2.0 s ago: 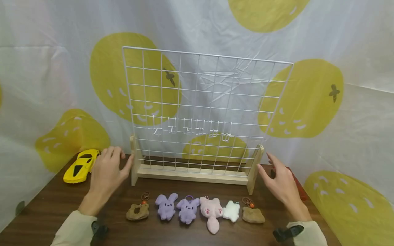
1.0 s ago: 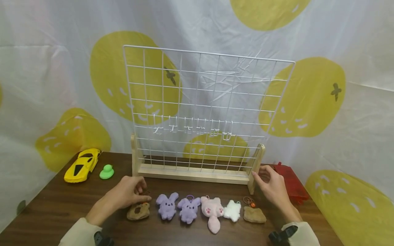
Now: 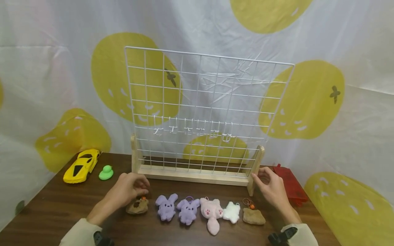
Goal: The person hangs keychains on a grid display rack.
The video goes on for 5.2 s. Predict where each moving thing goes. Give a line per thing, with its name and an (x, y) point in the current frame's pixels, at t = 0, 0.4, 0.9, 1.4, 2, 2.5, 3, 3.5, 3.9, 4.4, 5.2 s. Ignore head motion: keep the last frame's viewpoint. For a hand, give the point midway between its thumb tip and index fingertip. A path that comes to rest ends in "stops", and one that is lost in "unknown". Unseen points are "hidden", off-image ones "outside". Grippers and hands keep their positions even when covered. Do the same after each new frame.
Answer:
brown capybara plush keychain: (138, 206) (144, 177) (151, 157) (151, 151) (157, 151) (159, 150) (158, 146) stops
left hand: (154, 185) (155, 164) (155, 139) (154, 130) (159, 130) (161, 131) (159, 144) (171, 182) (172, 191) (171, 194) (170, 196)

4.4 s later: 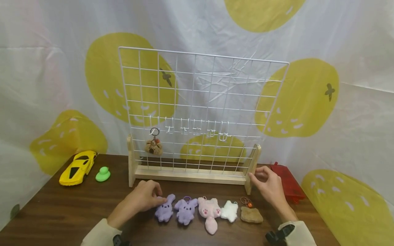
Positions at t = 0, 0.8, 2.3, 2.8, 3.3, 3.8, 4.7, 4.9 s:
purple bunny plush keychain: (164, 210) (158, 213) (167, 175) (162, 157) (165, 154) (169, 149) (171, 145) (171, 145)
left hand: (169, 194) (167, 197) (172, 151) (168, 134) (168, 131) (171, 130) stops

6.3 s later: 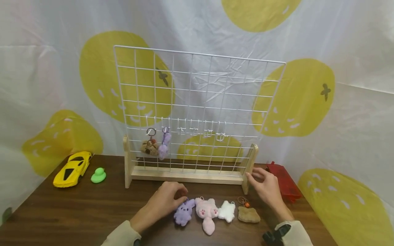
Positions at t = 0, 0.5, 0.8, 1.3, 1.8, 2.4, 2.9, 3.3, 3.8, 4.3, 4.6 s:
purple bunny plush keychain: (183, 213) (180, 215) (181, 220) (180, 221) (178, 222) (184, 204) (183, 199) (185, 194) (186, 189) (184, 185) (174, 198)
left hand: (190, 191) (188, 195) (188, 198) (185, 203) (183, 200) (187, 182) (185, 179) (187, 179) (186, 174) (183, 169) (187, 171)

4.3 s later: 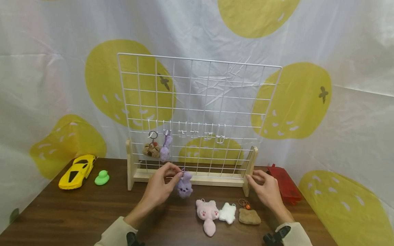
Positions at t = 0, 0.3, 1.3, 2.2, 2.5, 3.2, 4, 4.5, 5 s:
purple bunny plush keychain: (185, 187) (176, 199) (180, 200) (185, 190) (185, 179) (190, 166) (194, 158) (193, 155) (193, 153)
left hand: (184, 171) (187, 173) (183, 207) (189, 176) (187, 169) (189, 151) (189, 141) (186, 138) (185, 136)

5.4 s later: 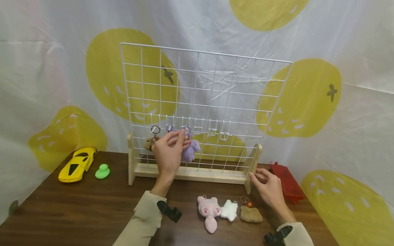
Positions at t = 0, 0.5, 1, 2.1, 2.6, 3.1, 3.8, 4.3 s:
purple bunny plush keychain: (190, 150) (186, 147) (182, 143) stops
pink plush keychain: (209, 210) (209, 210) (209, 210) (209, 210) (209, 211) (205, 205) (204, 198) (201, 184)
left hand: (187, 131) (185, 131) (198, 158) (204, 198) (202, 196) (203, 188) (204, 177) (204, 164)

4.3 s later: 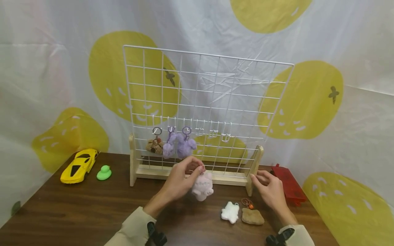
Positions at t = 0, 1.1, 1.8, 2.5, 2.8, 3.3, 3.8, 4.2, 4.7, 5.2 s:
pink plush keychain: (203, 186) (207, 155) (209, 152) (204, 147) (204, 146) (204, 146) (201, 147) stops
left hand: (206, 165) (204, 134) (205, 130) (203, 132) (203, 137) (203, 139) (218, 166) (234, 186) (243, 209) (231, 205)

